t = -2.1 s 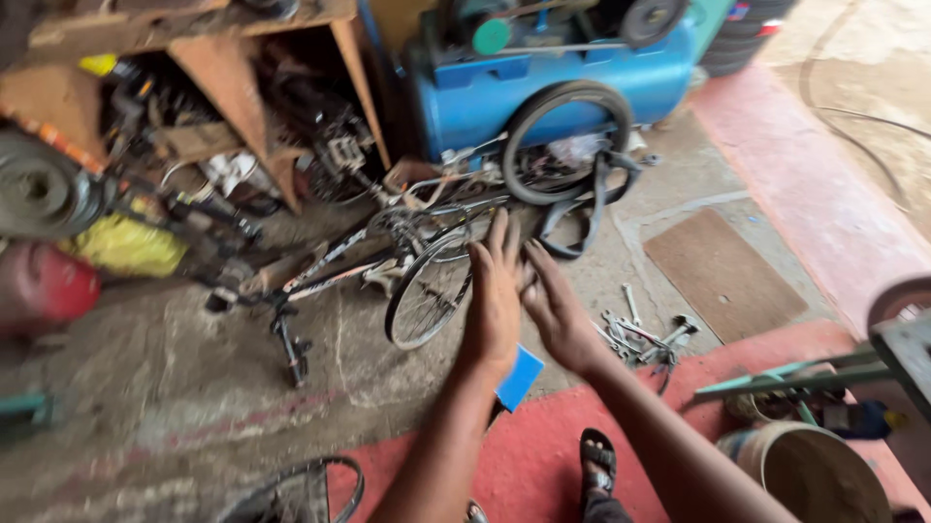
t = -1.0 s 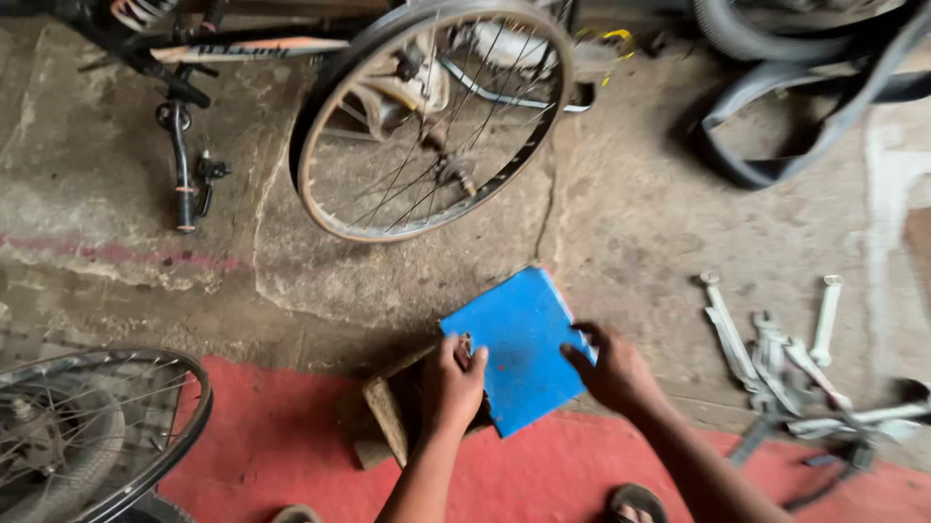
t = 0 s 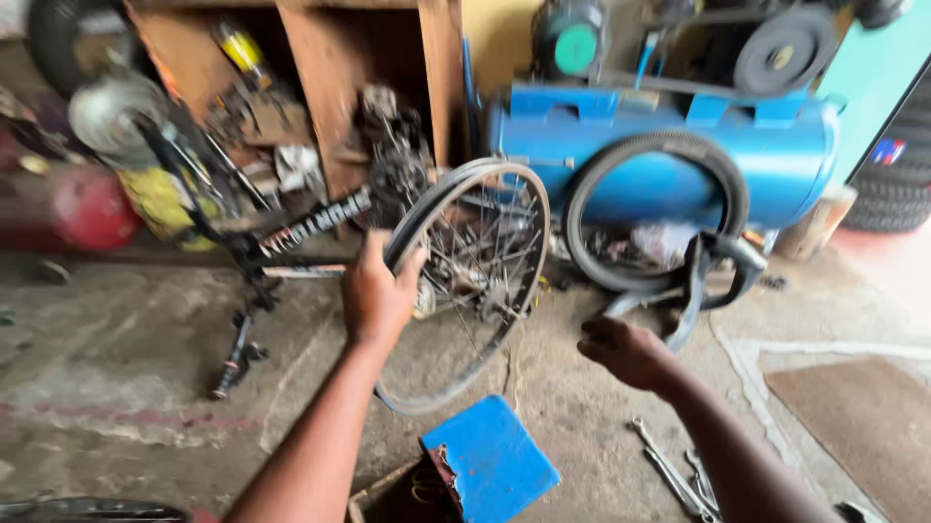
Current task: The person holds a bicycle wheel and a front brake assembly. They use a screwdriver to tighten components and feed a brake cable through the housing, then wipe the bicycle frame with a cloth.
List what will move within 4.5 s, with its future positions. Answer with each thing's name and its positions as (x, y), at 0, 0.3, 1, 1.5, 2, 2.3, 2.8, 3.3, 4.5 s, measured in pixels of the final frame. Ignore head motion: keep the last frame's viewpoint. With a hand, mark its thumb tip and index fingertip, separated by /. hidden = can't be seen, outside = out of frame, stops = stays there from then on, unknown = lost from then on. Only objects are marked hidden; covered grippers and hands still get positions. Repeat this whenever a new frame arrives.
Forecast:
bare spoked bicycle wheel: (463, 286) (479, 372) (490, 460) (498, 407) (463, 423) (457, 429) (453, 410) (462, 410) (468, 414)
left hand: (423, 251)/(397, 244) (440, 318)/(408, 306) (514, 399)/(488, 318) (543, 321)/(509, 295) (463, 341)/(458, 318) (443, 348)/(442, 319) (431, 343)/(425, 314) (442, 343)/(437, 313) (456, 345)/(450, 314)
right hand: (582, 347)/(588, 330) (579, 385)/(586, 354) (575, 460)/(584, 416) (614, 377)/(621, 361) (569, 404)/(578, 388) (510, 418)/(521, 401) (482, 440)/(494, 431) (511, 437)/(511, 438) (500, 422)/(503, 419)

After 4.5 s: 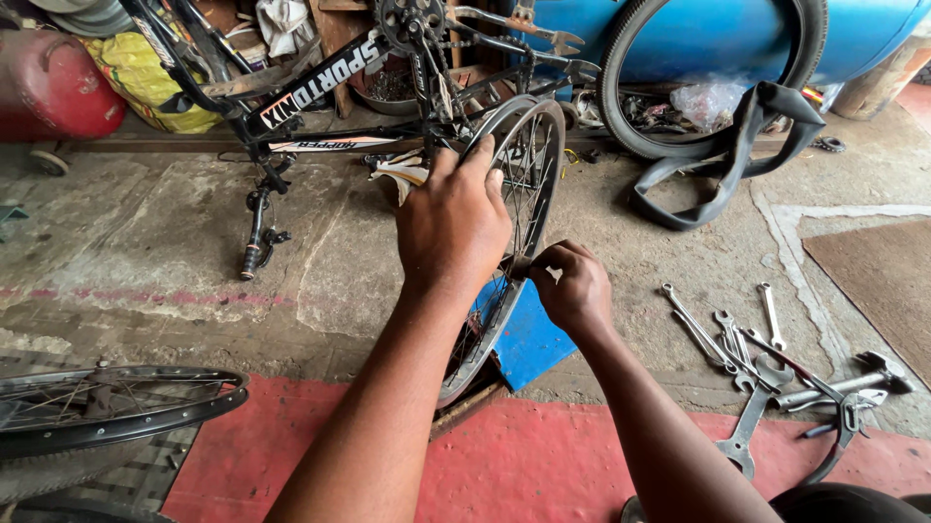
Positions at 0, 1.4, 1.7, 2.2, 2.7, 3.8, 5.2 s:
right hand: (534, 271)/(537, 268) (537, 280)/(535, 274) (601, 235)/(590, 237) (520, 273)/(527, 269) (546, 283)/(541, 285) (628, 235)/(612, 246) (536, 268)/(538, 272)

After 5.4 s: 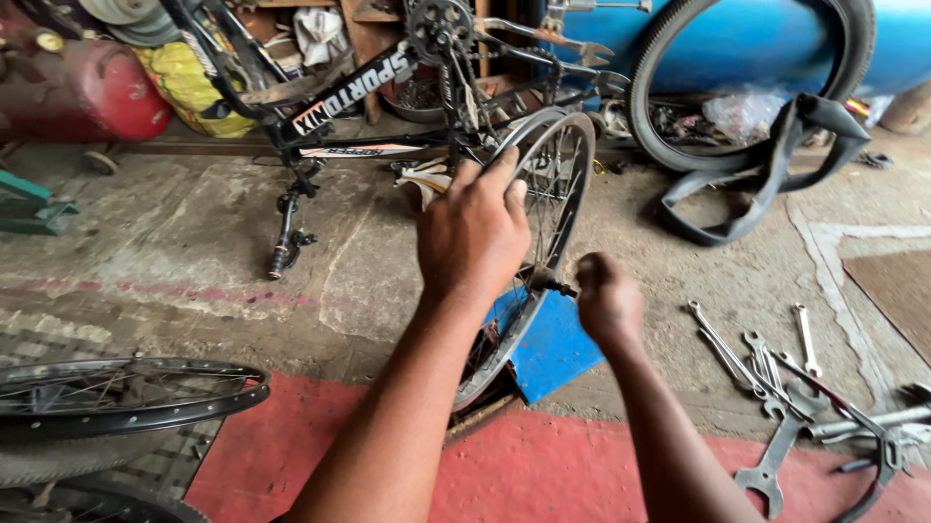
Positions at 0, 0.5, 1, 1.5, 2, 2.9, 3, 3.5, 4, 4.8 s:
bare spoked bicycle wheel: (524, 269) (518, 241) (509, 203) (561, 116) (537, 17) outside outside outside outside outside
left hand: (520, 184)/(511, 149) (512, 183)/(468, 158) (478, 189)/(450, 174) (415, 108)/(393, 89) (398, 79)/(355, 40) outside outside outside outside outside
right hand: (583, 258)/(581, 262) (686, 106)/(686, 120) (631, 165)/(655, 168) (628, 172)/(665, 140) (586, 84)/(580, 69) outside outside outside outside outside

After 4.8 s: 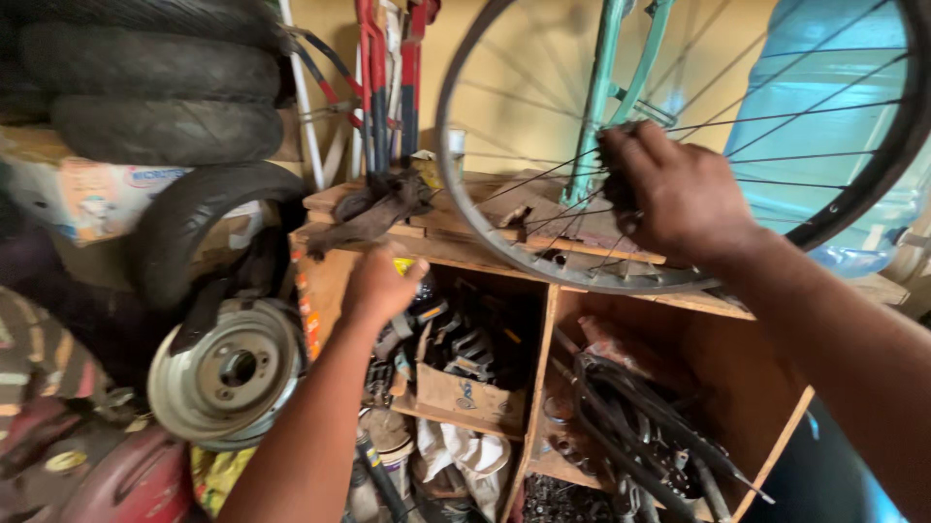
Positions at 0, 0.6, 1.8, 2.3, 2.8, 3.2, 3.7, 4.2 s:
bare spoked bicycle wheel: (669, 116) (670, 139) hidden hidden hidden hidden hidden hidden
dark brown cloth rag: (371, 212) (386, 198) hidden hidden hidden hidden hidden hidden
left hand: (426, 262)/(403, 254) (395, 213)/(366, 182) unknown

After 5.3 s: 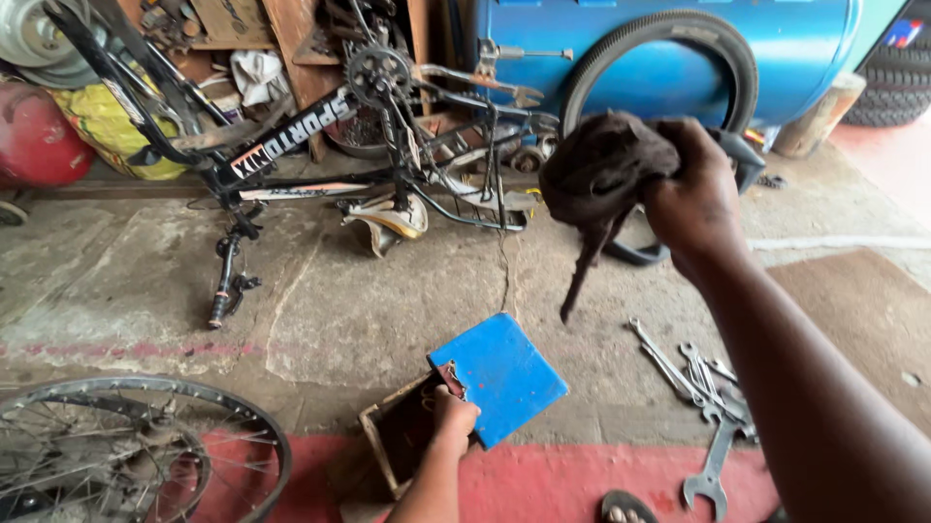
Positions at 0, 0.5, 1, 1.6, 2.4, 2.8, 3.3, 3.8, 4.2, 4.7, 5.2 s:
wooden box stool with blue top: (465, 400) (465, 457) (460, 457) (467, 425) (447, 398) (420, 407) hidden hidden hidden hidden hidden
dark brown cloth rag: (604, 177) (531, 417) (545, 332) (503, 252) (598, 248) (559, 233) (489, 197) (462, 194) (432, 173) (486, 215) (476, 153)
left hand: (476, 405)/(455, 388) (465, 428)/(465, 453) (449, 467)/(430, 431) (472, 417)/(456, 409) (447, 384)/(443, 386) (447, 400)/(441, 390) (454, 305)/(440, 297) (451, 181)/(441, 169) (400, 126)/(402, 126) (257, 137)/(252, 135) (167, 121)/(115, 118)
right hand: (638, 165)/(637, 125) (544, 459)/(528, 449) (566, 308)/(558, 300) (530, 255)/(525, 174) (634, 181)/(628, 143) (580, 151)/(581, 117) (487, 124)/(490, 111) (457, 126)/(464, 114) (423, 91)/(422, 91) (471, 123)/(479, 119) (449, 83)/(459, 82)

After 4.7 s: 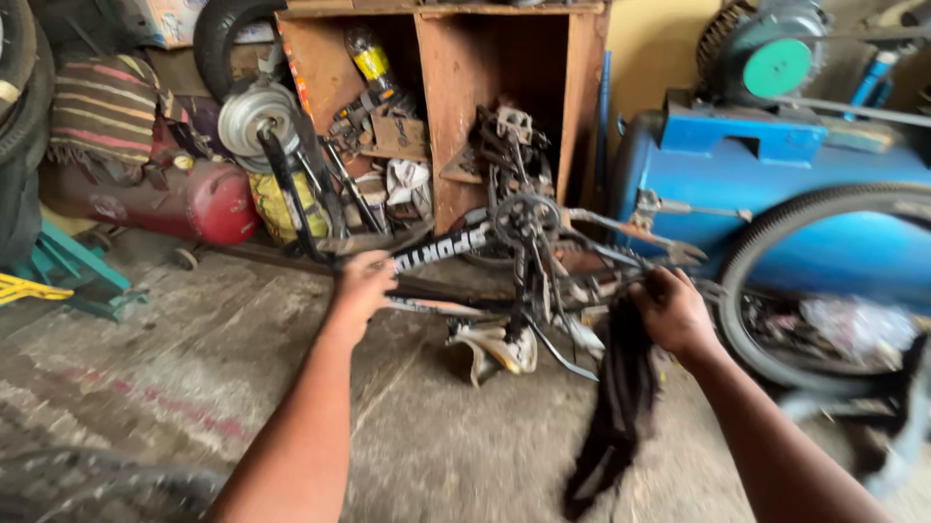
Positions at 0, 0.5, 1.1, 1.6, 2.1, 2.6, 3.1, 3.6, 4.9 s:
dark brown cloth rag: (623, 392) (639, 326) (664, 361) (862, 442) outside (749, 403) (632, 501) stops
black Sportonix bicycle frame: (444, 261) (435, 250) (458, 273) (585, 329) (674, 346) (626, 371) (606, 358) (622, 350) hidden
left hand: (394, 263)/(390, 257) (324, 225)/(286, 216) (331, 219)/(319, 217) (450, 242)/(430, 237) (539, 270)/(510, 258) (482, 367)/(479, 342) (500, 329)/(492, 299) (546, 233)/(522, 191) unknown
right hand: (630, 291)/(640, 286) (606, 234)/(616, 231) (625, 258)/(634, 243) (826, 317)/(837, 306) (888, 331)/(898, 327) (671, 342)/(674, 315) (608, 348)/(604, 326) (697, 355)/(717, 336) outside

